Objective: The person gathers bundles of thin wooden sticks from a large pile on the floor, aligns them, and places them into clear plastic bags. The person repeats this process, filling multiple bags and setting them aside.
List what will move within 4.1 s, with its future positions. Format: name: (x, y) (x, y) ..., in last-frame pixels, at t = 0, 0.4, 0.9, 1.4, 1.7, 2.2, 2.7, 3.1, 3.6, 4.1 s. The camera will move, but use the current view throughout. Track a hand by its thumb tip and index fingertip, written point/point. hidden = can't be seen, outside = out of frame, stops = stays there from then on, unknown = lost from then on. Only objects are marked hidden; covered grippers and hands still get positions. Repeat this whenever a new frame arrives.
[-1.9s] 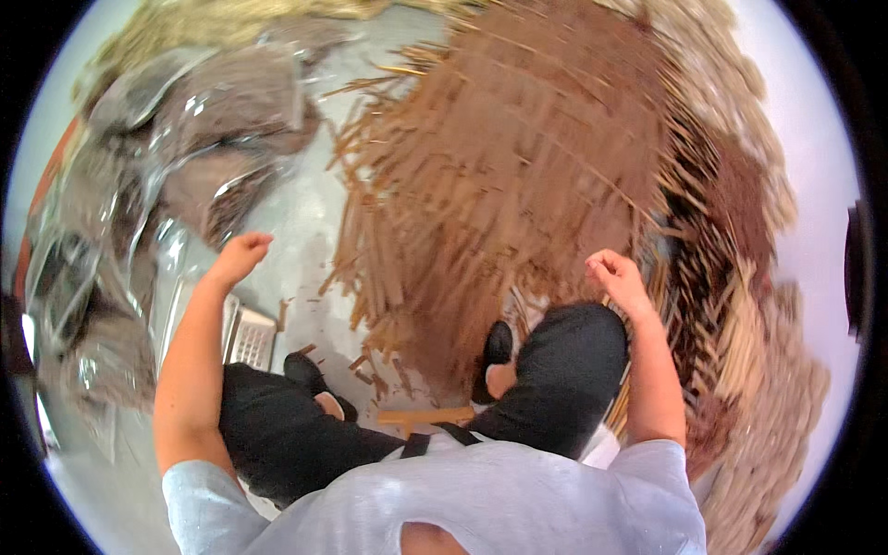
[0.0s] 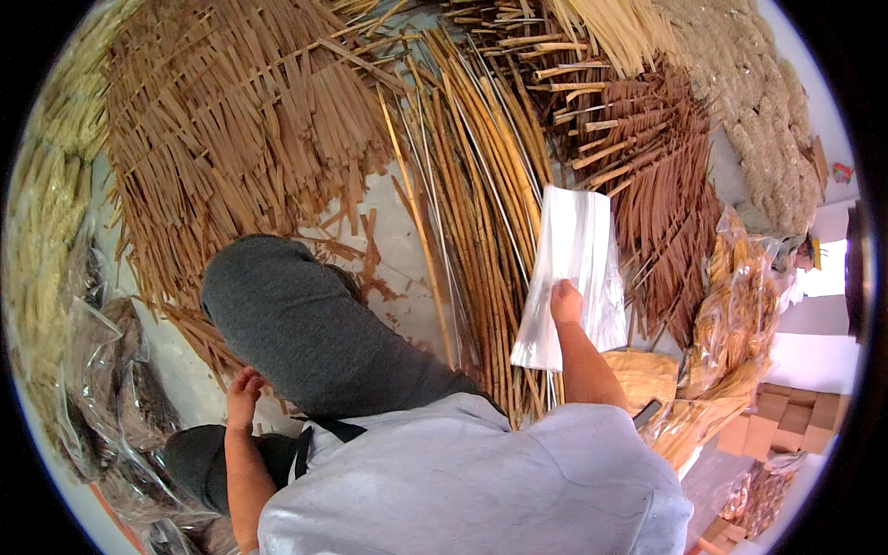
clear plastic zip bag: (572, 275) (561, 277) (747, 210) outside (178, 206) (140, 339) (187, 366) (185, 370) (213, 396) (157, 448)
left hand: (255, 378)/(257, 369) (250, 362)/(253, 353) (235, 348)/(239, 337) (225, 356)/(226, 340) (216, 381)/(222, 331) (202, 404)/(198, 393) (226, 407)/(238, 407) (255, 425)/(265, 421) (258, 434)/(269, 437) (115, 467)/(95, 465)
right hand: (553, 289)/(557, 289) (578, 282)/(578, 300) (819, 194)/(810, 185) unknown

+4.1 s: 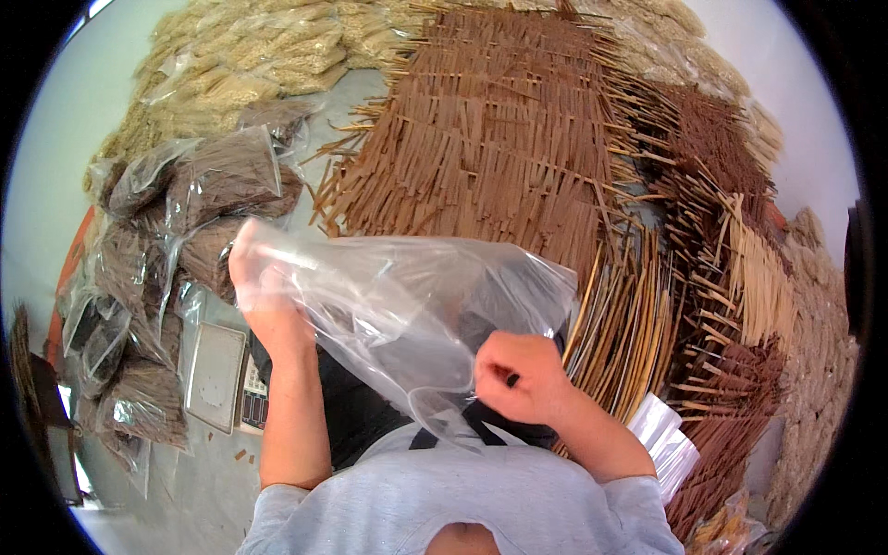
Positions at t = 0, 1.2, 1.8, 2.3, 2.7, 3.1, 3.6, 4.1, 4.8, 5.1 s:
clear plastic zip bag: (409, 305) (417, 259) (402, 193) (449, 270) (481, 243) (478, 248) (461, 257) (505, 266) (446, 255) (462, 265)
left hand: (285, 255)/(255, 224) (386, 308)/(403, 310) (288, 257)/(293, 214) (466, 325)/(484, 299) (528, 427)/(548, 430) (527, 427)/(531, 441) (486, 292)/(479, 309) (509, 427)/(498, 426) (427, 239)/(441, 227) (429, 287)/(431, 281)
right hand: (476, 376)/(486, 375) (400, 300)/(409, 299) (375, 344)/(374, 290) (423, 322)/(399, 294) (442, 238)/(439, 242) (468, 186)/(437, 178) (453, 209)/(431, 188) (492, 215)/(492, 226) (531, 198)/(449, 171) (583, 174)/(518, 119)

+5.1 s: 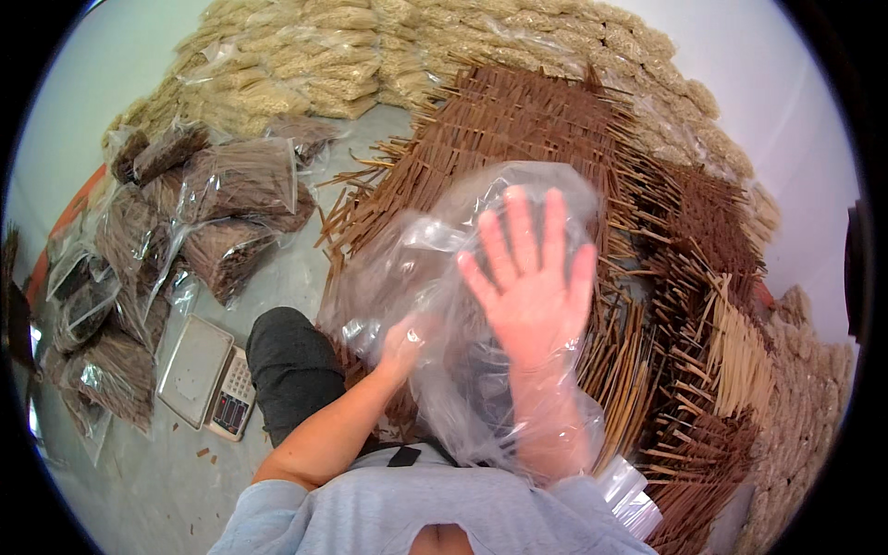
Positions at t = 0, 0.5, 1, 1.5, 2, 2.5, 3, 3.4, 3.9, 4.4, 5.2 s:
clear plastic zip bag: (472, 312) (527, 325) (495, 305) (459, 317) (347, 306) (361, 258) (328, 244) (357, 286) (285, 347) stops
digital scale with steel tray: (207, 376) (207, 376) (207, 376) (207, 376) (207, 376) (207, 376) (201, 372) (190, 364) stops
left hand: (432, 328)/(434, 323) (418, 327)/(420, 330) (358, 296)/(386, 276) (293, 265)/(316, 256) (199, 304)/(213, 299) (240, 295)/(251, 305) (253, 353)/(251, 354) (242, 368)/(253, 387) (188, 372)/(183, 361) (287, 335)/(283, 336) (369, 323)/(356, 323)
right hand: (594, 249)/(550, 195) (413, 366)/(401, 329) (476, 289)/(465, 230) (390, 442)/(368, 421) (547, 288)/(472, 271) (420, 164)/(426, 158) (350, 170)/(334, 166) (298, 173)/(275, 170) (313, 262)/(307, 263) (304, 354)/(301, 352) (448, 364)/(477, 371)

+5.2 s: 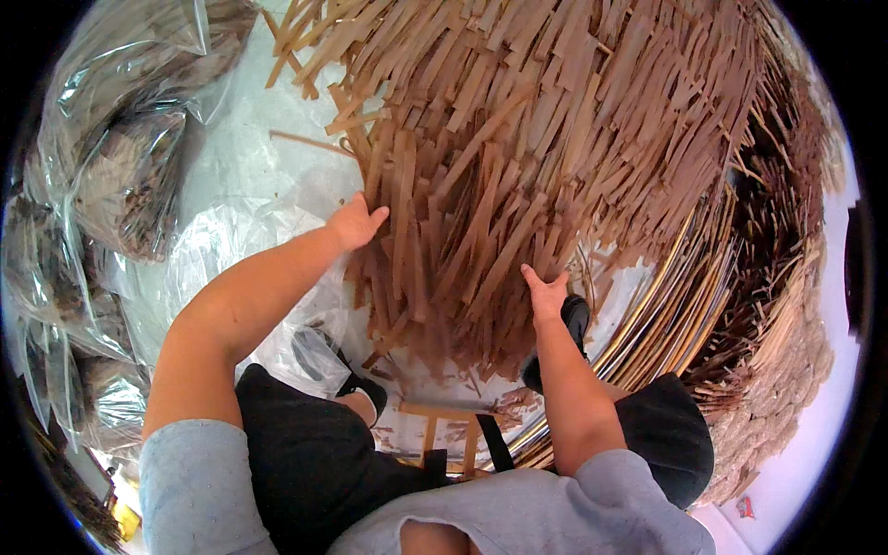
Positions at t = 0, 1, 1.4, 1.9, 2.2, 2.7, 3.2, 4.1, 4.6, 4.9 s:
thick bundle of brown strips: (437, 250) (417, 269) (412, 269) (414, 274) (412, 289) (423, 282) (420, 286) (402, 284) (410, 282) (416, 272)
left hand: (389, 209)/(363, 202) (396, 279)/(383, 258) (393, 289)/(383, 265) (396, 305)/(387, 278) (396, 316)/(389, 286) (393, 312)/(383, 281) (352, 306)/(345, 282) (380, 332)/(375, 310) (408, 292)/(416, 292) (424, 273)/(428, 271)
right hand: (525, 267)/(557, 266) (459, 178)/(474, 162) (450, 220)/(464, 169) (346, 168)/(364, 156) (317, 188)/(331, 184) (493, 197)/(509, 171) (450, 282)/(457, 262) (411, 305)/(452, 244) (402, 313)/(432, 233) (403, 312)/(444, 235)

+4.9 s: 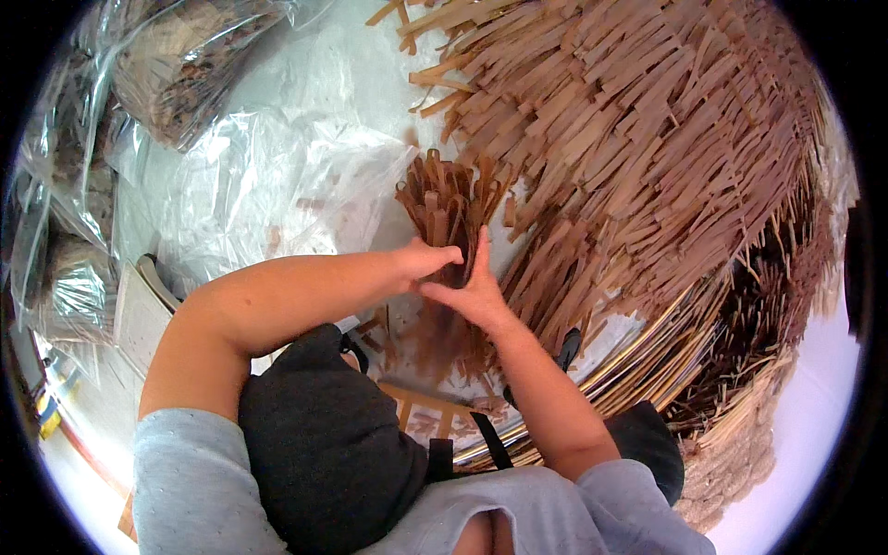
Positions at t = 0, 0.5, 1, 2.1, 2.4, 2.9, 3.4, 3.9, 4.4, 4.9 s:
clear plastic zip bag: (284, 194) (284, 194) (284, 194) (256, 197) (246, 203) (253, 200) (238, 207) (252, 222) (247, 229) (239, 230)
thick bundle of brown strips: (451, 253) (452, 251) (472, 250) (401, 250) (397, 244) (382, 240) (353, 236) (349, 260) (351, 271) (351, 276)
left hand: (458, 256)/(457, 256) (455, 254)/(450, 254) (429, 279)/(441, 254) (287, 204)/(273, 134) (265, 199)/(250, 130) (306, 221)/(335, 155) (322, 223)/(311, 162) (325, 154)/(288, 142) (341, 202)/(320, 185) (287, 189)/(304, 151)
right hand: (431, 285)/(488, 228) (429, 273)/(492, 219) (460, 256)/(512, 213) (421, 266)/(438, 197) (410, 257)/(422, 189) (375, 259)/(378, 187) (346, 251)/(344, 198) (339, 269)/(313, 219) (333, 276)/(309, 245) (329, 274)/(302, 244)

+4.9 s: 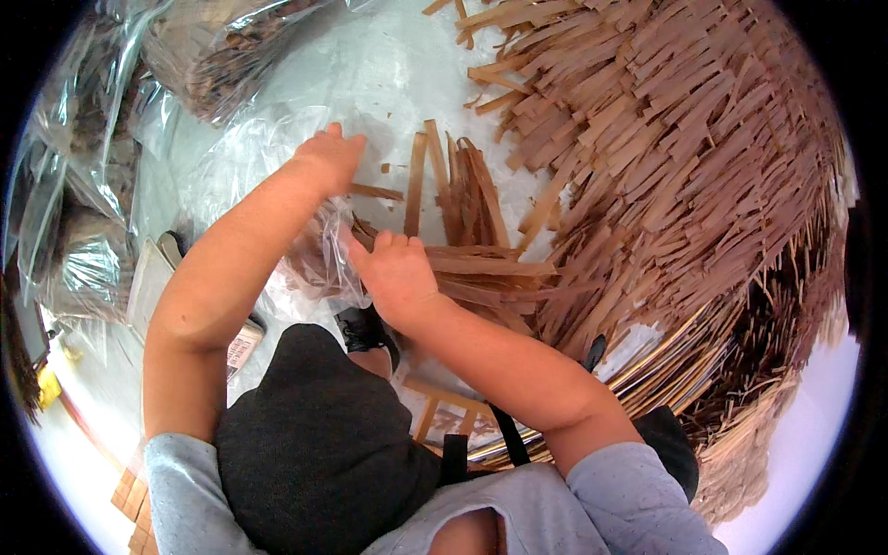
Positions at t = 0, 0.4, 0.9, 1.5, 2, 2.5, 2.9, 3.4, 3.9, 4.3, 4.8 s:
clear plastic zip bag: (277, 211) (282, 219) (317, 213) (309, 189) (298, 195) (314, 190) (315, 192) (322, 186) (322, 186) (322, 186) (285, 185)
thick bundle of brown strips: (409, 271) (408, 279) (365, 242) (325, 237) (352, 235) stops
small bundle of brown strips: hidden hidden hidden hidden (503, 218) (538, 265) (532, 264) (517, 257) (496, 247) (501, 244) (455, 267)
left hand: (335, 173)/(355, 135) (329, 143)/(335, 131) (409, 129)/(419, 122) (380, 174)/(384, 168) (376, 195)/(372, 195) (374, 201)/(365, 203) (377, 200)/(369, 201) (451, 229)/(460, 211) (473, 264)/(472, 238) (485, 271)/(496, 249) (370, 213)/(381, 192)
right hand: (377, 265)/(350, 232) (373, 280)/(341, 244) (349, 251)/(333, 200) (326, 249)/(325, 208) (452, 240)/(448, 224) (509, 287)/(513, 285) (560, 271)/(600, 276) (517, 281)/(561, 255) (465, 264)/(528, 231) (485, 265)/(524, 229) (478, 305)/(480, 248)

